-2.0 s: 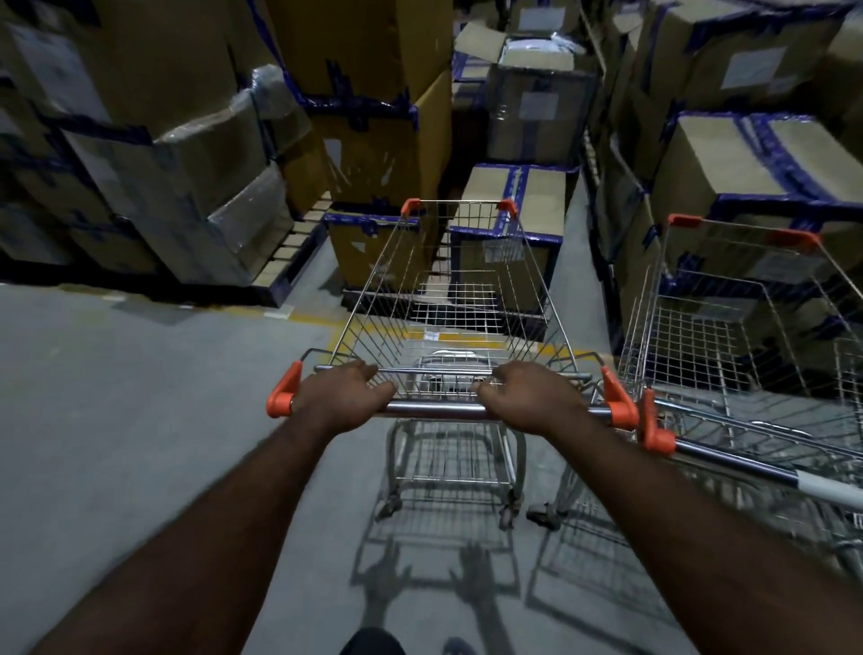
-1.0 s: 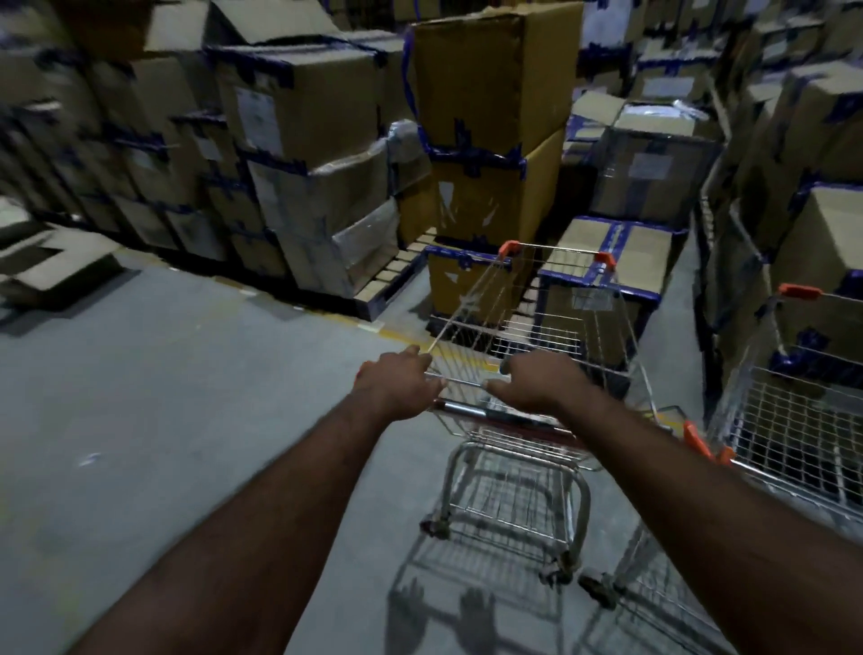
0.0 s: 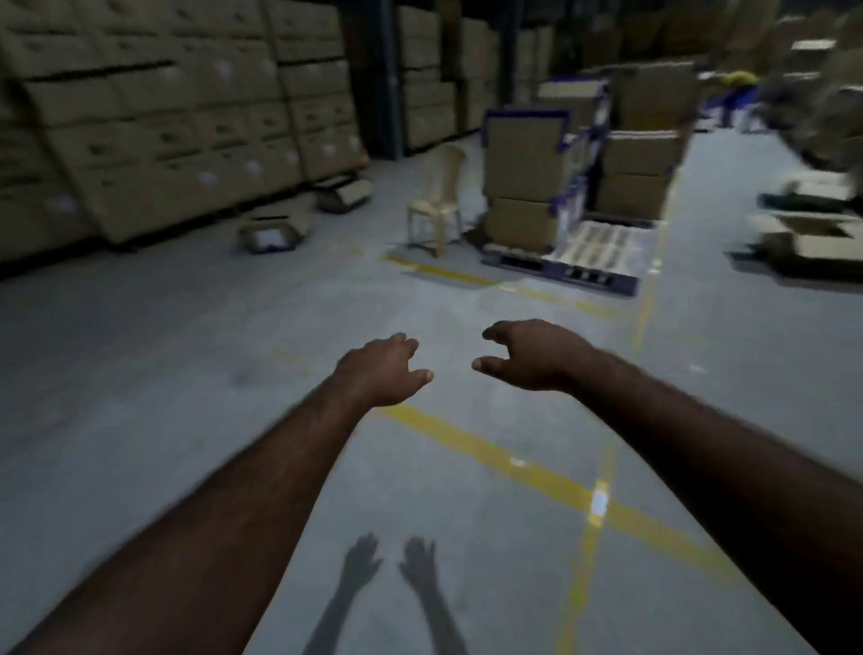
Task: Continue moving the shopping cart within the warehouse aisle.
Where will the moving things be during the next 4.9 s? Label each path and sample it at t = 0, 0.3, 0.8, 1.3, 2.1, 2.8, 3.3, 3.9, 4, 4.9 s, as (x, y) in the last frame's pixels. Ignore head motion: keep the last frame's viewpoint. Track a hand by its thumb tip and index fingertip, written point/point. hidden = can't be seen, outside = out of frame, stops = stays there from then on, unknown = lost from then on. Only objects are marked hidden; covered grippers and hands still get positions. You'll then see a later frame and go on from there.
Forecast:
left hand: (432, 369)/(414, 337) (246, 358)/(217, 330) outside outside outside outside outside outside outside outside
right hand: (471, 361)/(484, 329) (290, 332)/(294, 293) (38, 327)/(19, 288) outside outside outside outside outside outside outside

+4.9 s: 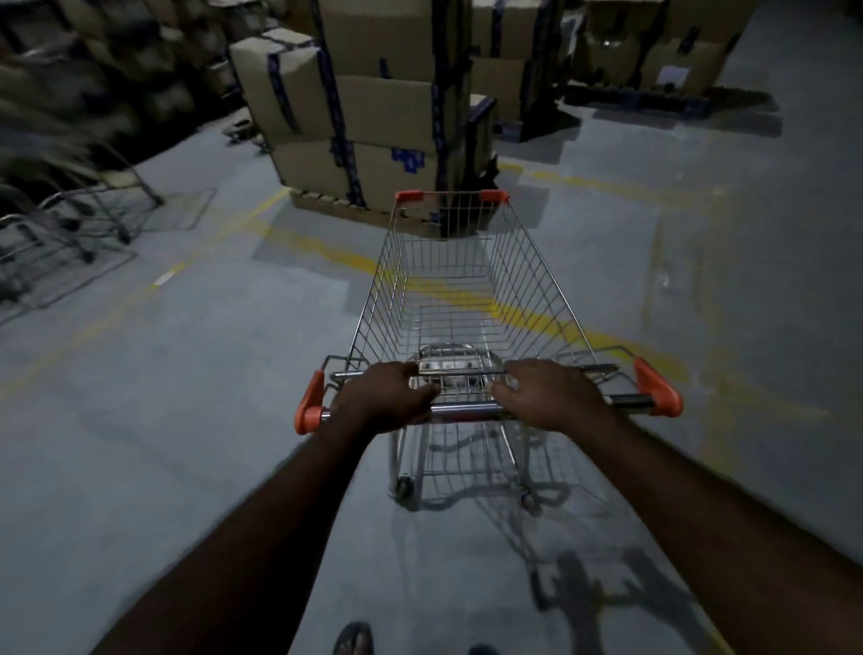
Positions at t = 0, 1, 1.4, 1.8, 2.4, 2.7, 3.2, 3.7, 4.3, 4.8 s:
metal shopping cart with orange corners: (456, 331) (271, 378) (195, 400) (105, 426) outside outside outside outside outside outside
left hand: (437, 386)/(412, 368) (241, 453)/(224, 455) (120, 481)/(113, 484) outside outside outside outside outside outside outside
right hand: (489, 382)/(510, 388) (292, 422)/(315, 404) (170, 442)/(205, 416) (51, 462)/(92, 435) outside outside outside outside outside outside

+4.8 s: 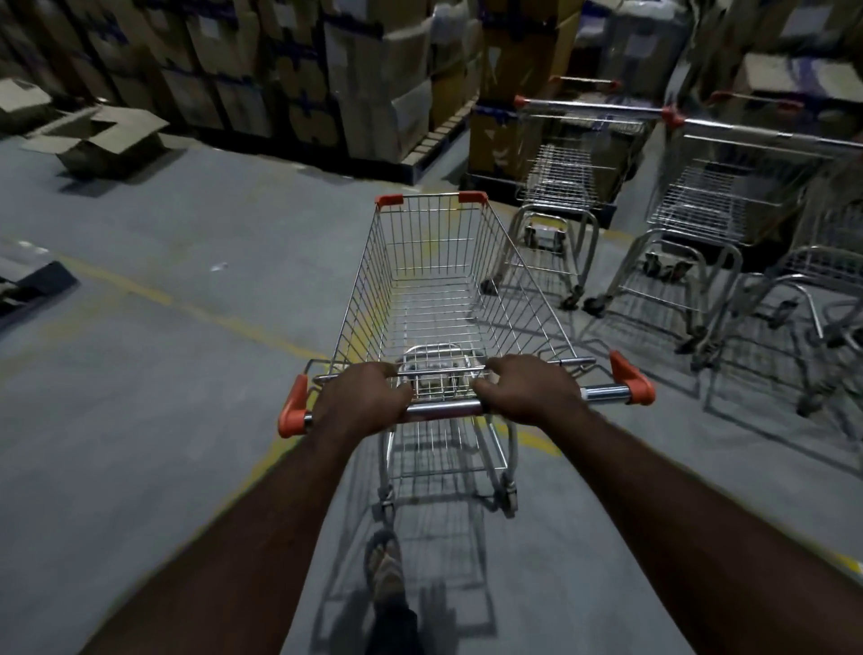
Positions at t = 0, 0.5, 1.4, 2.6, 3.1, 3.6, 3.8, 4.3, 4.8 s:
metal shopping cart with orange corners: (440, 332) (400, 218) (404, 130) (420, 86) (427, 81) (430, 82) (426, 82) (417, 86) (413, 92)
left hand: (412, 384)/(399, 368) (382, 248)/(377, 250) (376, 142)/(376, 150) (399, 95)/(401, 96) (404, 87)/(397, 100) (406, 85)/(401, 103) (403, 88)/(400, 99) (395, 92)/(393, 103) (388, 95)/(384, 115)
right hand: (471, 381)/(487, 368) (428, 247)/(446, 251) (407, 149)/(424, 165) (421, 99)/(437, 112) (425, 87)/(442, 105) (437, 91)/(450, 111) (439, 95)/(449, 112) (433, 101)/(445, 120) (427, 110)/(438, 122)

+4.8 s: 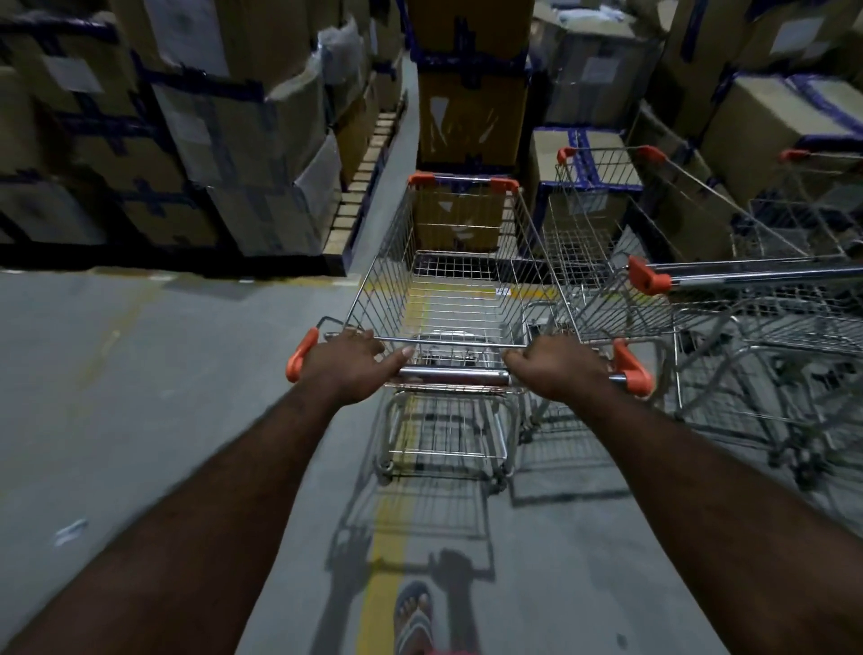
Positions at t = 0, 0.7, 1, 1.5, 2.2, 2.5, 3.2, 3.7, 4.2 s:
metal shopping cart with orange corners: (456, 313) (465, 346) (468, 363) (488, 413) (471, 476) (471, 499) (486, 521) stops
left hand: (411, 346)/(386, 349) (454, 446)/(404, 451) (480, 511)/(419, 486) outside/(422, 628) outside outside outside outside outside
right hand: (502, 352)/(537, 378) (558, 470)/(591, 460) (586, 539)/(602, 495) outside outside outside outside outside outside

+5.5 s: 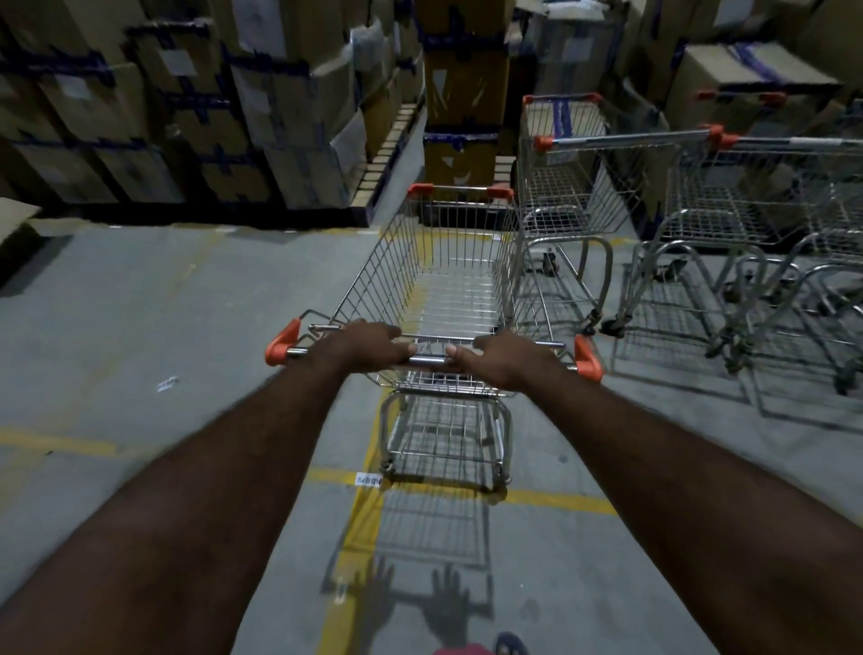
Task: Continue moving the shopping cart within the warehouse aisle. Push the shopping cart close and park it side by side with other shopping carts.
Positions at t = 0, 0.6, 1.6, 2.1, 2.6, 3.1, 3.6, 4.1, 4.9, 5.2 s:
metal shopping cart with orange corners: (573, 196) (573, 196) (573, 196) (573, 196) (572, 176) (571, 181) (598, 204) (621, 231) (640, 285) (644, 304)
left hand: (417, 344)/(396, 336) (641, 229)/(621, 206) (684, 124)/(664, 111) (639, 137)/(619, 133) (615, 152)/(583, 144) (614, 162)/(579, 160) (616, 192)/(595, 185) (623, 224)/(611, 218) (641, 296)/(637, 289) (636, 331)/(628, 321)
right hand: (444, 345)/(475, 345) (650, 222)/(666, 198) (717, 113)/(720, 104) (669, 125)/(668, 125) (646, 121)/(654, 154) (647, 135)/(659, 166) (693, 156)/(698, 193) (747, 195)/(762, 230) (810, 275)/(835, 309) (834, 304)/(854, 343)

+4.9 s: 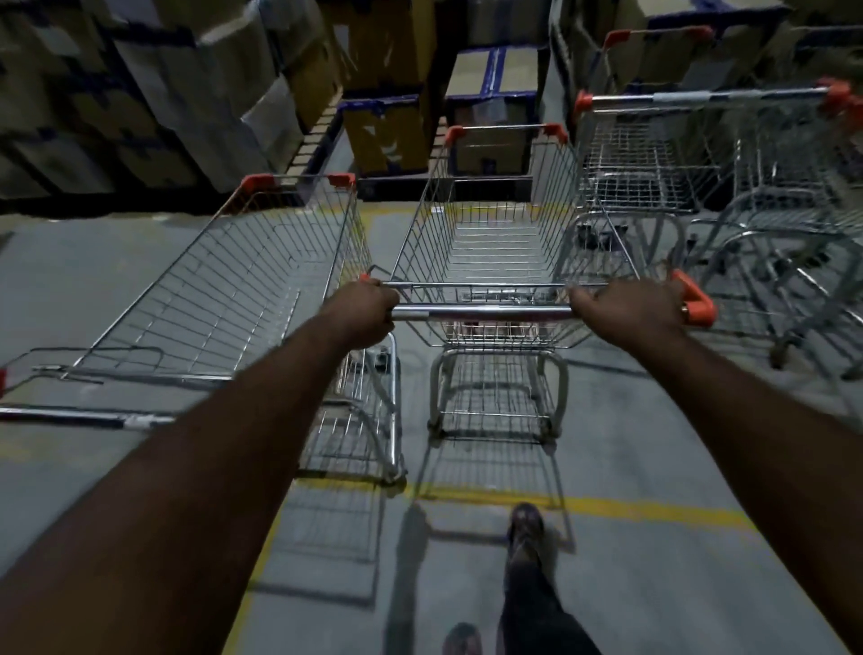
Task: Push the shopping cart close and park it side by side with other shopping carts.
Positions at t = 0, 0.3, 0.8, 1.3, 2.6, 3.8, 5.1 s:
metal shopping cart with orange corners: (496, 277) (495, 305) (491, 337) (492, 350) (485, 381) (481, 400) (566, 401)
left hand: (388, 318)/(392, 308) (365, 362)/(366, 349) (348, 402)/(354, 388) (340, 414)/(350, 405) (344, 450)/(357, 436) (338, 462)/(352, 446) (611, 395)/(597, 342)
right hand: (569, 286)/(612, 322) (569, 328)/(613, 368) (577, 368)/(617, 404) (577, 391)/(621, 437) (589, 423)/(639, 473) (591, 431)/(642, 483) (677, 389)/(676, 358)

